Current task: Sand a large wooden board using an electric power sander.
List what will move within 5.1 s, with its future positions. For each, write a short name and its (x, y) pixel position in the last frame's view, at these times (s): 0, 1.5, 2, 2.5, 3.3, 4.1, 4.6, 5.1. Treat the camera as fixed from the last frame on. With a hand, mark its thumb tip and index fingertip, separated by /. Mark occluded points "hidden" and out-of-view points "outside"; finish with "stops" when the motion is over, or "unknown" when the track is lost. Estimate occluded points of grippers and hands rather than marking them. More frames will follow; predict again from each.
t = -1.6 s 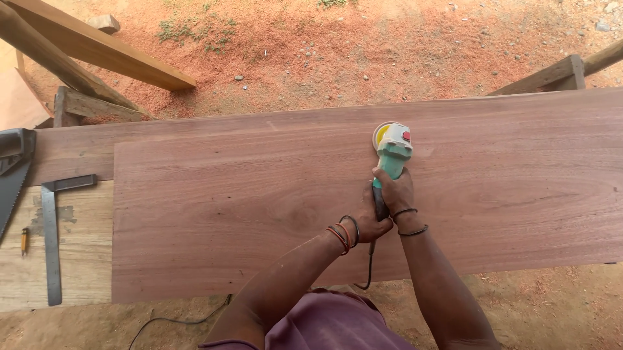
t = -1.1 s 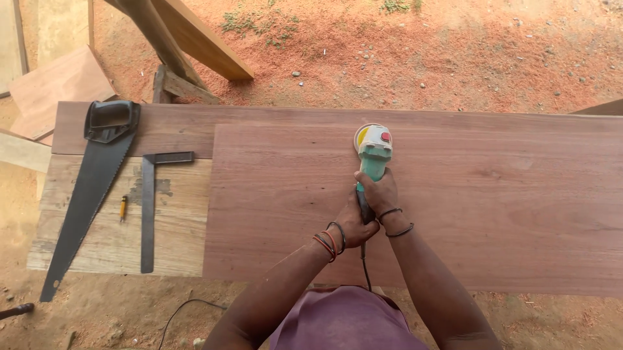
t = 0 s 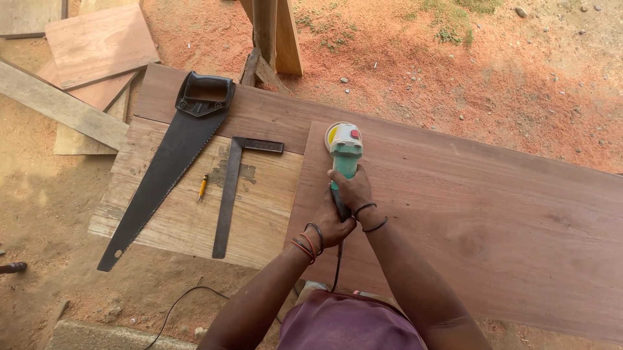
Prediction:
teal and gray electric sander: (345, 157) (361, 159) (464, 189) (567, 235) (470, 211) (330, 182) (340, 185) (323, 180)
left hand: (351, 217)/(330, 181) (365, 218)/(348, 182) (454, 249)/(438, 205) (542, 289)/(531, 244) (461, 276)/(450, 231) (340, 247)/(315, 210) (346, 248)/(320, 209) (332, 243)/(308, 209)
right hand: (330, 171)/(344, 167) (346, 171)/(360, 167) (449, 196)/(453, 197) (549, 236)/(545, 235) (452, 220)/(458, 219) (316, 198)/(331, 191) (325, 199)/(338, 193) (309, 197)/(324, 189)

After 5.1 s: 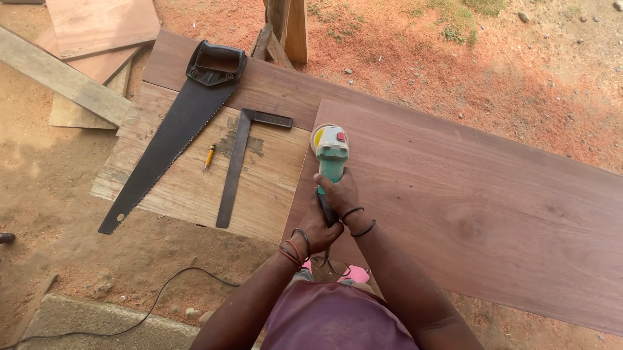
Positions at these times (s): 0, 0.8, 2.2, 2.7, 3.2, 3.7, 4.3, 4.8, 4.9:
teal and gray electric sander: (332, 160) (345, 166) (343, 162) (426, 188) (519, 223) (580, 254) (524, 235) (393, 189) (376, 184)
left hand: (337, 223)/(315, 189) (348, 230)/(324, 193) (346, 224)/(324, 188) (415, 248)/(403, 205) (503, 282)/(491, 238) (552, 307)/(540, 259) (498, 293)/(490, 245) (388, 252)/(372, 211) (369, 248)/(351, 207)
right hand: (317, 176)/(331, 171) (328, 181)/(343, 177) (327, 176)/(341, 172) (412, 196)/(418, 195) (502, 229)/(503, 228) (564, 256)/(561, 257) (509, 241)/(512, 242) (378, 201)/(387, 198) (359, 197)/(371, 193)

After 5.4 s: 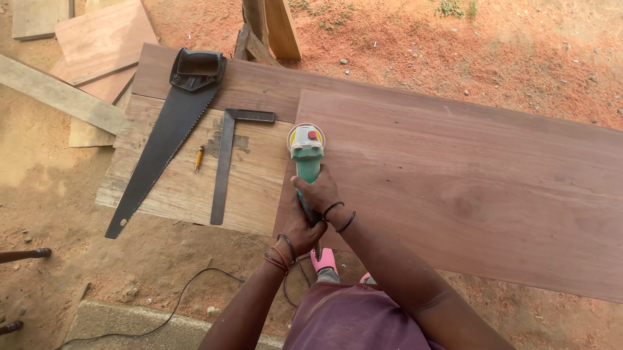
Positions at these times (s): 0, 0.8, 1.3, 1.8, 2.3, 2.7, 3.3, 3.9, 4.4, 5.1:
teal and gray electric sander: (308, 160) (313, 166) (322, 166) (358, 175) (453, 195) (546, 215) (620, 233) (475, 183) (365, 166) (486, 190)
left hand: (322, 221)/(298, 187) (330, 226)/(302, 193) (336, 228)/(313, 192) (364, 238)/(344, 199) (448, 258)/(434, 214) (530, 273)/(521, 233) (595, 286)/(580, 247) (470, 246)/(454, 206) (382, 225)/(365, 194) (489, 253)/(469, 214)
right hand: (296, 178)/(314, 168) (301, 185)/(318, 175) (310, 183)/(328, 175) (343, 192)/(359, 184) (436, 206)/(444, 203) (528, 220)/(529, 219) (600, 233)/(595, 234) (460, 194)/(467, 192) (356, 183)/(367, 177) (474, 205)/(479, 199)

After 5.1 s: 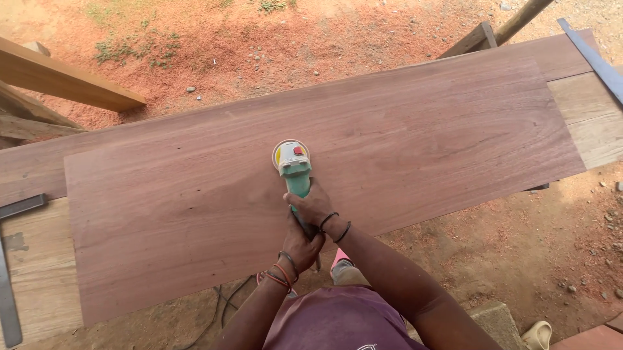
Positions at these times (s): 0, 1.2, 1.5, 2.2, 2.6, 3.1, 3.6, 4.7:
teal and gray electric sander: (296, 175) (419, 143) (358, 150) (245, 178) (297, 162) (411, 140) (469, 140) (276, 178)
left hand: (320, 232)/(293, 203) (426, 199)/(407, 167) (374, 206)/(347, 176) (284, 224)/(260, 204) (329, 213)/(301, 188) (430, 195)/(401, 165) (468, 197)/(439, 163) (301, 237)/(269, 207)
right hand: (287, 195)/(301, 184) (407, 155)/(411, 153) (349, 164)/(360, 157) (241, 202)/(255, 188) (292, 185)/(302, 170) (401, 157)/(409, 150) (456, 150)/(458, 149) (266, 198)/(282, 185)

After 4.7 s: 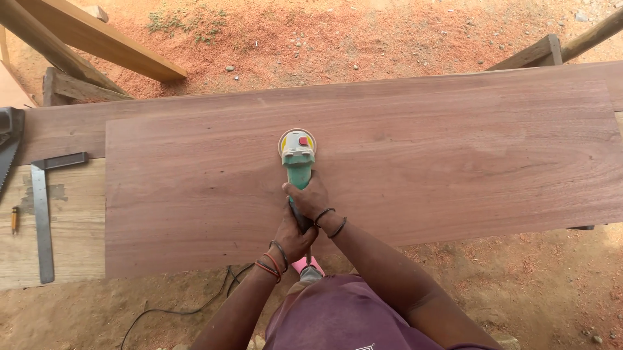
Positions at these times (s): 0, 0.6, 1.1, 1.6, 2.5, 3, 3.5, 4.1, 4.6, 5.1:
teal and gray electric sander: (299, 166) (229, 177) (298, 170) (399, 167) (461, 170) (369, 178) (232, 187) (150, 211) (247, 198) (373, 194)
left hand: (315, 228)/(289, 194) (263, 228)/(241, 204) (324, 226)/(299, 199) (409, 227)/(382, 192) (453, 231)/(432, 189) (369, 242)/(350, 201) (243, 251)/(222, 216) (181, 263)/(158, 238) (263, 258)/(241, 226) (369, 259)/(348, 215)
right hand: (287, 184)/(304, 174) (222, 199)/(240, 183) (289, 193)/(303, 180) (386, 182)/(399, 174) (444, 180)/(450, 177) (354, 192)/(365, 187) (218, 206)/(238, 196) (141, 236)/(168, 214) (235, 217)/(256, 204) (356, 207)/(367, 202)

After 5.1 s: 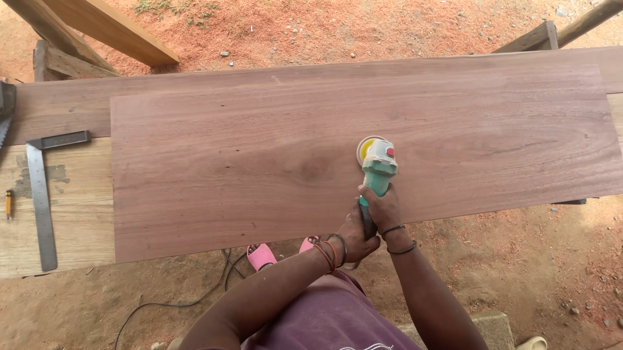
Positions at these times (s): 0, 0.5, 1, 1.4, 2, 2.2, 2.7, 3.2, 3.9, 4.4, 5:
teal and gray electric sander: (378, 174) (360, 177) (239, 197) (309, 198) (365, 192) (309, 189) (181, 198) (136, 201) (198, 191) (146, 200) (149, 197)
left hand: (374, 237)/(352, 196) (359, 245)/(337, 201) (267, 257)/(239, 225) (313, 265)/(288, 223) (355, 261)/(337, 213) (310, 258)/(288, 213) (204, 258)/(177, 225) (172, 253)/(138, 225) (216, 254)/(183, 214) (176, 256)/(147, 226) (182, 251)/(153, 224)
right hand: (361, 187)/(371, 183) (346, 191)/(356, 187) (229, 220)/(249, 205) (292, 217)/(309, 207) (348, 204)/(358, 201) (294, 204)/(311, 196) (173, 220)/(197, 202) (129, 224)/(152, 204) (183, 211)/(204, 199) (138, 224)/(165, 203) (138, 221)/(162, 202)

